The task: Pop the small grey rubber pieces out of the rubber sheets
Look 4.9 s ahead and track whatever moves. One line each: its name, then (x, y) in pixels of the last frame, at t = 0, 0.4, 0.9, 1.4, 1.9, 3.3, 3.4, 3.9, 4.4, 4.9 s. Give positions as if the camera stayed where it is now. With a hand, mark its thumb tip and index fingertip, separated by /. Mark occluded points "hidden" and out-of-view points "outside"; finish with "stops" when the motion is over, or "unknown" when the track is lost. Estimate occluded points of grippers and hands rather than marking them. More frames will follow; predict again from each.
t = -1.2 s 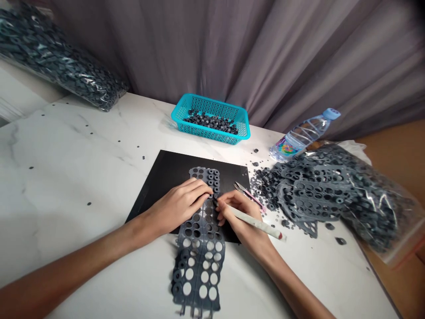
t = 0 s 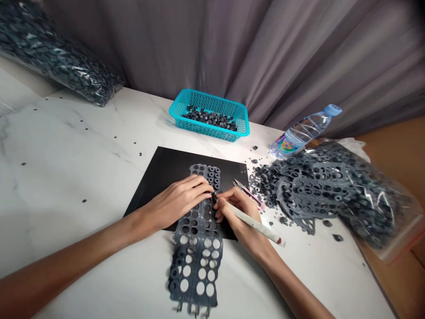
white craft knife: (247, 220) (246, 220) (245, 222) (252, 220) (247, 221) (260, 212) (263, 214) (259, 210) (257, 211) (256, 212)
left hand: (208, 195)/(212, 197) (208, 197)/(212, 196) (211, 195)/(212, 198) (209, 194)/(211, 194) (207, 197)/(213, 196) (209, 205)/(205, 205) (211, 200)/(206, 203) (212, 195)/(215, 193) (210, 197)/(217, 194) (210, 198)/(216, 197)
right hand: (220, 199)/(220, 203) (218, 198)/(219, 204) (218, 200)/(221, 206) (222, 196)/(222, 201) (219, 202)/(218, 205) (227, 193)/(229, 199) (228, 195)/(230, 201) (228, 199)/(228, 200) (225, 202)/(224, 203) (225, 202)/(224, 204)

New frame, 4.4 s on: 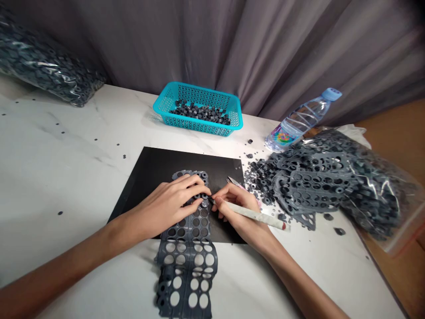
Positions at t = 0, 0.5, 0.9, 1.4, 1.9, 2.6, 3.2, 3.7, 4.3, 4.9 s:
white craft knife: (250, 214) (248, 215) (249, 216) (248, 219) (252, 213) (251, 215) (252, 216) (245, 220) (216, 216) (216, 216)
pink thread snips: (236, 184) (236, 184) (236, 184) (236, 184) (236, 184) (236, 184) (236, 184) (236, 184) (239, 191) (252, 183)
small grey rubber ring: hidden hidden (207, 199) (190, 156) (202, 193) (203, 194) (206, 200) (208, 203) (206, 204) (207, 208)
left hand: (201, 198)/(209, 195) (200, 200)/(208, 198) (200, 198)/(207, 202) (187, 162)/(190, 164) (200, 184)/(208, 189) (202, 186)/(212, 194) (205, 190)/(219, 195) (211, 202)/(220, 199) (210, 209)/(219, 202) (207, 211)/(220, 201)
right hand: (217, 203)/(217, 204) (217, 203)/(217, 205) (217, 203)/(218, 205) (218, 204)/(219, 208) (221, 193)/(223, 195) (220, 193)/(222, 196) (220, 193)/(222, 197) (220, 194)/(218, 192) (235, 192)/(232, 175) (259, 186)/(252, 189)

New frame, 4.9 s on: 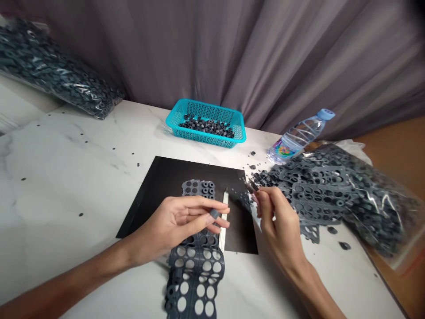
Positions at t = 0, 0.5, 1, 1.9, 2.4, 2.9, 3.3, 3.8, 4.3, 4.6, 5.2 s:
white craft knife: (224, 222) (224, 222) (224, 222) (224, 222) (224, 222) (224, 222) (224, 222) (224, 222) (224, 222) (224, 222) (239, 234)
pink thread snips: (255, 192) (232, 223) (232, 223) (231, 223) (232, 224) (246, 214) (249, 199) (241, 195) (245, 190) (246, 189) (247, 194)
small grey rubber ring: (214, 214) (212, 211) (214, 214) (215, 216) (216, 218) (218, 221) (215, 213) (213, 210) (210, 202) (206, 142) hidden
left hand: (216, 217)/(227, 208) (213, 216)/(223, 206) (212, 220)/(224, 206) (213, 224)/(225, 204) (215, 225)/(225, 207) (215, 227)/(227, 210) (224, 224)/(225, 206) (203, 192)/(219, 199) (204, 192)/(218, 197) (208, 139)/(212, 137) (211, 162)/(217, 161)
right hand: (262, 196)/(255, 198) (237, 229)/(236, 205) (236, 227)/(234, 208) (236, 227)/(234, 208) (238, 226)/(236, 211) (249, 216)/(251, 200) (250, 205)/(253, 185) (243, 199)/(241, 184) (244, 195)/(244, 184) (239, 199)/(242, 185) (237, 214)/(228, 194)

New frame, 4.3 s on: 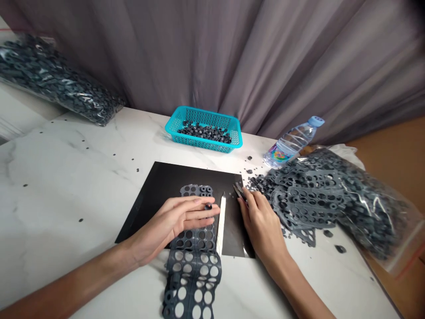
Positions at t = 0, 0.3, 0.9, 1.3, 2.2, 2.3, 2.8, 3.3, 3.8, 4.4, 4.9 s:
white craft knife: (221, 225) (221, 225) (237, 238) (235, 230) (249, 228) (248, 227) (245, 227) (246, 234) (246, 230) (247, 233) (244, 235)
small grey rubber ring: (208, 206) (204, 148) hidden hidden hidden hidden hidden hidden hidden hidden hidden
left hand: (202, 197)/(215, 202) (206, 146)/(210, 144) (209, 168)/(215, 167) (196, 209)/(209, 208) (197, 219)/(208, 217) (198, 218)/(208, 216) (198, 219)/(208, 218) (199, 218)/(207, 217) (199, 219)/(208, 218) (199, 216)/(208, 216) (202, 215)/(209, 214)
right hand: (242, 200)/(241, 189) (236, 203)/(239, 190) (235, 218)/(226, 198) (233, 221)/(231, 214) (217, 215)/(218, 219) (216, 217)/(217, 219) (216, 217)/(217, 218) (215, 218)/(216, 222) stops

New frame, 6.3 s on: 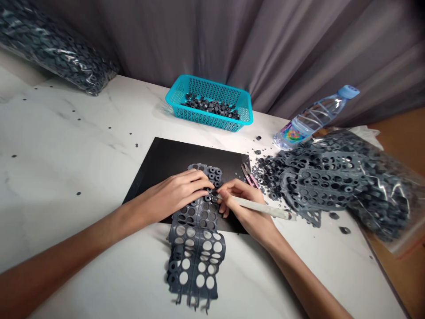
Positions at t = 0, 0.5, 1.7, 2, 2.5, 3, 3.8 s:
white craft knife: (254, 206) (253, 207) (259, 203) (261, 206) (264, 203) (259, 208) (258, 209)
small grey rubber ring: (214, 192) (214, 193) (209, 183) (208, 136) hidden hidden hidden
left hand: (204, 192)/(213, 195) (203, 194)/(213, 195) (205, 171)/(213, 180) (209, 127)/(216, 131) (230, 149)/(237, 143) (218, 190)/(223, 185) (217, 191)/(222, 187)
right hand: (222, 191)/(222, 197) (220, 193)/(221, 198) (229, 183)/(227, 189) (237, 179)/(227, 187) (237, 179)/(231, 189) (229, 196)/(229, 193) (228, 196)/(227, 193)

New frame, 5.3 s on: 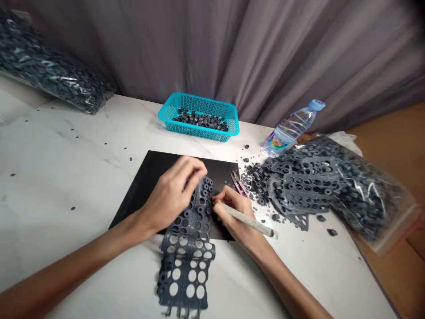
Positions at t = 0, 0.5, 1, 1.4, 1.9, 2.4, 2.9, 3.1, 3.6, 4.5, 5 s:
white craft knife: (244, 219) (254, 214) (250, 217) (249, 220) (250, 215) (246, 214) (241, 213) (241, 214) (240, 215) (245, 210) (244, 214)
small grey rubber ring: (203, 173) (201, 191) (204, 193) (207, 194) (212, 121) hidden hidden hidden hidden hidden hidden
left hand: (199, 173)/(203, 174) (200, 182)/(210, 189) (202, 189)/(212, 191) (211, 197)/(216, 191) (212, 122)/(218, 121) (201, 185)/(204, 185) (199, 200)/(206, 196) (200, 202)/(207, 197) (199, 201)/(208, 197) (200, 199)/(205, 197) (201, 199)/(203, 196)
right hand: (218, 204)/(219, 206) (225, 189)/(225, 192) (222, 192)/(222, 195) (220, 192)/(220, 197) (226, 186)/(223, 190) (219, 198)/(218, 201) (215, 201)/(212, 200) (214, 203)/(210, 202) (213, 202)/(211, 203) (214, 194)/(214, 196) (212, 197)/(212, 194)

